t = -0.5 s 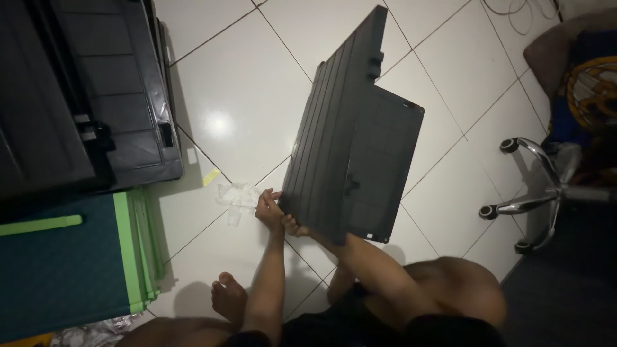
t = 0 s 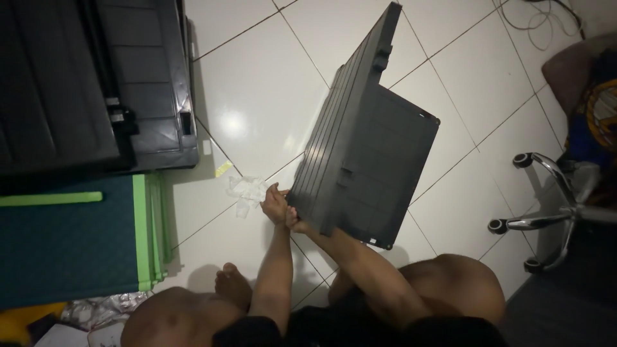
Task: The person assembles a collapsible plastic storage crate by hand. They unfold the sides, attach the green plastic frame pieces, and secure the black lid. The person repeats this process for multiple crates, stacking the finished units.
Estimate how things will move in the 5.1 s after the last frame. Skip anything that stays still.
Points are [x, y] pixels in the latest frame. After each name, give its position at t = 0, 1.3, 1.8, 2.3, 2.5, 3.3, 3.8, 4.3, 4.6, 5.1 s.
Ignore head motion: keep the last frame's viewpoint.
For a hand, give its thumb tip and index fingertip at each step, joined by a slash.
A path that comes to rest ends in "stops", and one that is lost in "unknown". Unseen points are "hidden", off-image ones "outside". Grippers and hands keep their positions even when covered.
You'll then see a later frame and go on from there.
black ribbed crate side panel: [342, 130] [336, 124] outside [108, 30] [130, 66] [46, 49] [53, 59] [16, 78] outside outside
black gridded crate base panel: [388, 166] [388, 166] [388, 166] [388, 166] [388, 166] [388, 166] [388, 166] [388, 166] [388, 166] [353, 143]
left hand: [274, 186]/[277, 183] [278, 165]/[262, 136] [109, 9]/outside [39, 169]/[16, 142] [5, 181]/[16, 157] outside outside/[16, 149] [68, 141]/[82, 168] [243, 137]/[237, 147] [303, 161]/[279, 143]
right hand: [276, 199]/[270, 205] [360, 169]/[330, 164] [365, 119]/[313, 104] [230, 103]/[222, 94] [239, 101]/[236, 99] [159, 132]/[169, 108] [146, 91]/[156, 83] [227, 141]/[220, 120] [371, 152]/[369, 135] [384, 183]/[384, 190]

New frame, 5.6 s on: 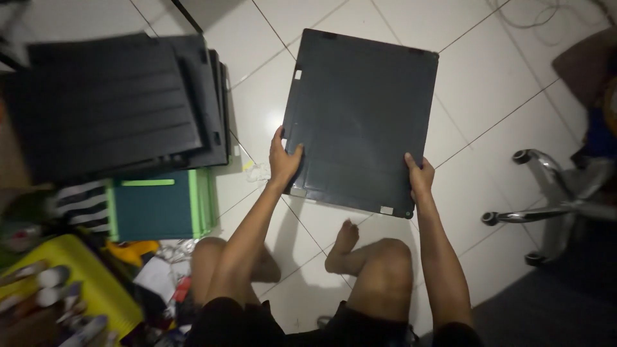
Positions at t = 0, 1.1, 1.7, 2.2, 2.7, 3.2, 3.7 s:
black gridded crate base panel: [359, 123] [272, 94] [133, 103] [157, 192] [71, 151] [72, 129] [62, 121]
left hand: [301, 145]/[279, 126] [169, 176]/[187, 168] [133, 244]/[152, 231] [188, 288]/[207, 274] [101, 233]/[120, 231] [116, 185]/[120, 198] [134, 168]/[123, 189]
right hand: [408, 154]/[409, 155] [441, 99]/[426, 85] outside [193, 60]/[206, 51] [120, 53]/[135, 38] [109, 59]/[114, 50] [114, 56]/[100, 39]

